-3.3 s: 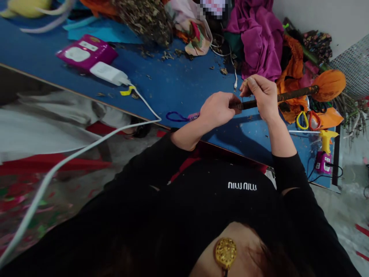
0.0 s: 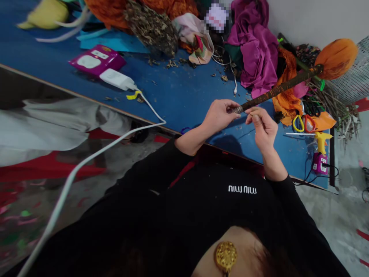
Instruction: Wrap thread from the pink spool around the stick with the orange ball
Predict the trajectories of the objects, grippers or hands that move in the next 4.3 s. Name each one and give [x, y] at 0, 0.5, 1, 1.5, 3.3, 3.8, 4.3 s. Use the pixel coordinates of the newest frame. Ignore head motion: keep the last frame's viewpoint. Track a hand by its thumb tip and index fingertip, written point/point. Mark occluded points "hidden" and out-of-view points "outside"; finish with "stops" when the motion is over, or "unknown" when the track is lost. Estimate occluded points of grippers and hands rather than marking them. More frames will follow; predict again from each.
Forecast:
stick with orange ball: [276, 91] [275, 96] [270, 103] [265, 109] [298, 50] [280, 84] [279, 95]
thin dark thread: [248, 113] [245, 108] [237, 97] [235, 99] [256, 90] [257, 99] [257, 94]
right hand: [254, 114]/[247, 123] [248, 99]/[243, 111] [231, 81]/[234, 98] [225, 87]/[232, 101] [256, 90]/[253, 97] [263, 87]/[257, 101] [261, 87]/[256, 99]

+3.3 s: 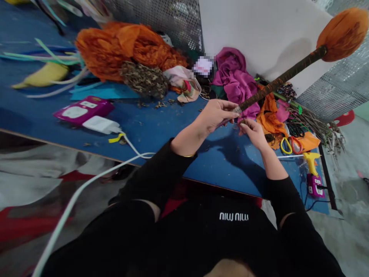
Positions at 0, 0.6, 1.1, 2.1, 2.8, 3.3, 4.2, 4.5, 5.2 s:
stick with orange ball: [270, 88] [262, 113] [262, 122] [258, 130] [259, 130] [247, 118] [262, 107] [260, 107] [263, 118]
thin dark thread: [240, 121] [242, 129] [241, 125] [241, 121] [243, 122] [268, 115] [247, 135] [235, 128] [242, 131]
left hand: [238, 118]/[242, 111] [238, 130]/[240, 123] [238, 134]/[239, 133] [235, 134]/[238, 131] [237, 135]/[242, 131] [226, 121]/[230, 115] [233, 122]/[235, 116] [234, 124]/[238, 119] [240, 131]/[240, 127]
right hand: [240, 122]/[239, 126] [245, 119]/[243, 131] [243, 120]/[240, 130] [243, 119]/[238, 124] [246, 115]/[244, 123] [306, 114]/[305, 120] [278, 117]/[277, 114] [232, 127]/[234, 129] [245, 119]/[243, 130]

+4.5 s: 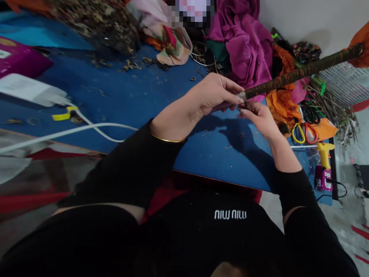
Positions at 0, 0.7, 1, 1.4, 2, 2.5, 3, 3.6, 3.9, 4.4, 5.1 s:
stick with orange ball: [280, 82] [279, 98] [277, 104] [275, 109] [271, 112] [267, 113] [268, 114] [268, 114] [267, 114] [267, 114] [262, 108]
thin dark thread: [242, 109] [252, 113] [255, 103] [255, 104] [251, 102] [250, 101] [252, 101] [253, 102] [253, 101] [253, 102] [265, 99]
left hand: [241, 103]/[247, 96] [248, 113]/[248, 107] [244, 115]/[246, 112] [243, 119]/[247, 115] [240, 120]/[244, 116] [241, 119]/[243, 115] [242, 118]/[247, 110] [243, 118]/[250, 112] [244, 119]/[250, 112] [244, 118]/[251, 115] [239, 111]/[245, 106]
right hand: [240, 107]/[241, 110] [260, 96]/[254, 112] [261, 96]/[250, 106] [259, 99]/[249, 109] [257, 97]/[247, 103] [254, 95]/[245, 102] [253, 95]/[248, 103] [251, 96]/[247, 104] [252, 96]/[249, 104] [249, 98]/[250, 107] [290, 90]/[289, 97]

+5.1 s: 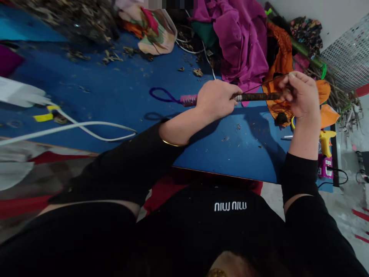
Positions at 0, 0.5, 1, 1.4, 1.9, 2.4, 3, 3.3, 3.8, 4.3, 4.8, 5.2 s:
stick with orange ball: [258, 97] [246, 87] [266, 85] [278, 68] [273, 61] [278, 69] [273, 93] [270, 98] [265, 100] [266, 101] [266, 103] [264, 100]
thin dark thread: [261, 86] [281, 91] [271, 103] [245, 100] [248, 91] [247, 96] [247, 92] [245, 91] [243, 92] [242, 91] [247, 92] [248, 88]
left hand: [234, 101]/[241, 96] [218, 90]/[223, 78] [225, 96]/[229, 84] [236, 93]/[242, 87] [241, 92]/[245, 88] [241, 96]/[244, 91] [240, 109]/[243, 106] [238, 111]/[242, 109] [236, 110]/[239, 108] unknown
right hand: [287, 74]/[287, 82] [352, 85]/[345, 89] [327, 93]/[327, 94] [248, 90]/[250, 89] [268, 81]/[245, 86] [256, 83]/[242, 94] [249, 82]/[247, 93] [252, 81]/[245, 92] [251, 86]/[243, 94] [251, 83]/[243, 92] [248, 86]/[246, 96] [255, 78]/[254, 91]

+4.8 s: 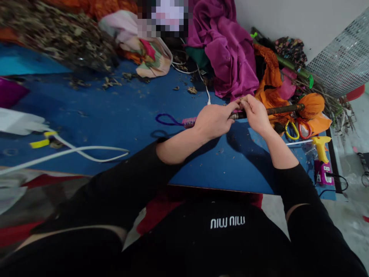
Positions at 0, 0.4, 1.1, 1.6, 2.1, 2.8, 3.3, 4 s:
stick with orange ball: [259, 113] [257, 111] [244, 101] [270, 88] [266, 74] [269, 85] [265, 97] [261, 103]
thin dark thread: [239, 104] [239, 101] [273, 99] [254, 116] [234, 101] [238, 110] [240, 104] [235, 101]
left hand: [231, 119]/[235, 106] [230, 117]/[235, 112] [212, 103]/[218, 97] [227, 109]/[233, 101] [231, 104]/[232, 97] [236, 112]/[239, 106] [234, 116]/[239, 115] [231, 117]/[236, 113]
right hand: [240, 99]/[239, 108] [245, 92]/[246, 103] [337, 88]/[332, 100] [283, 94]/[289, 94] [239, 103]/[238, 112] [241, 98]/[243, 116] [247, 94]/[244, 107] [243, 95]/[236, 103]

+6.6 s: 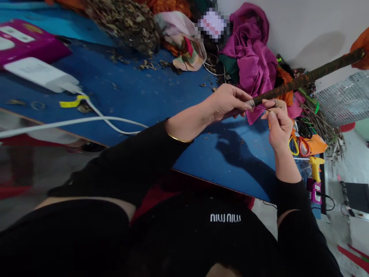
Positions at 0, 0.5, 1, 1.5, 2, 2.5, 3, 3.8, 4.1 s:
stick with orange ball: [288, 87] [287, 103] [276, 115] [267, 123] [267, 123] [267, 114] [266, 124] [285, 111] [289, 95]
thin dark thread: [261, 108] [260, 119] [259, 113] [254, 111] [254, 109] [272, 110] [289, 119] [257, 127] [248, 117]
left hand: [249, 111]/[255, 105] [252, 119]/[256, 114] unknown
right hand: [269, 111]/[261, 120] [269, 109]/[262, 123] [268, 108]/[258, 117] [261, 104]/[251, 109] [254, 102]/[251, 110] [299, 106]/[299, 117] [343, 120]/[334, 121] [280, 121]/[284, 118] [250, 119]/[247, 119]

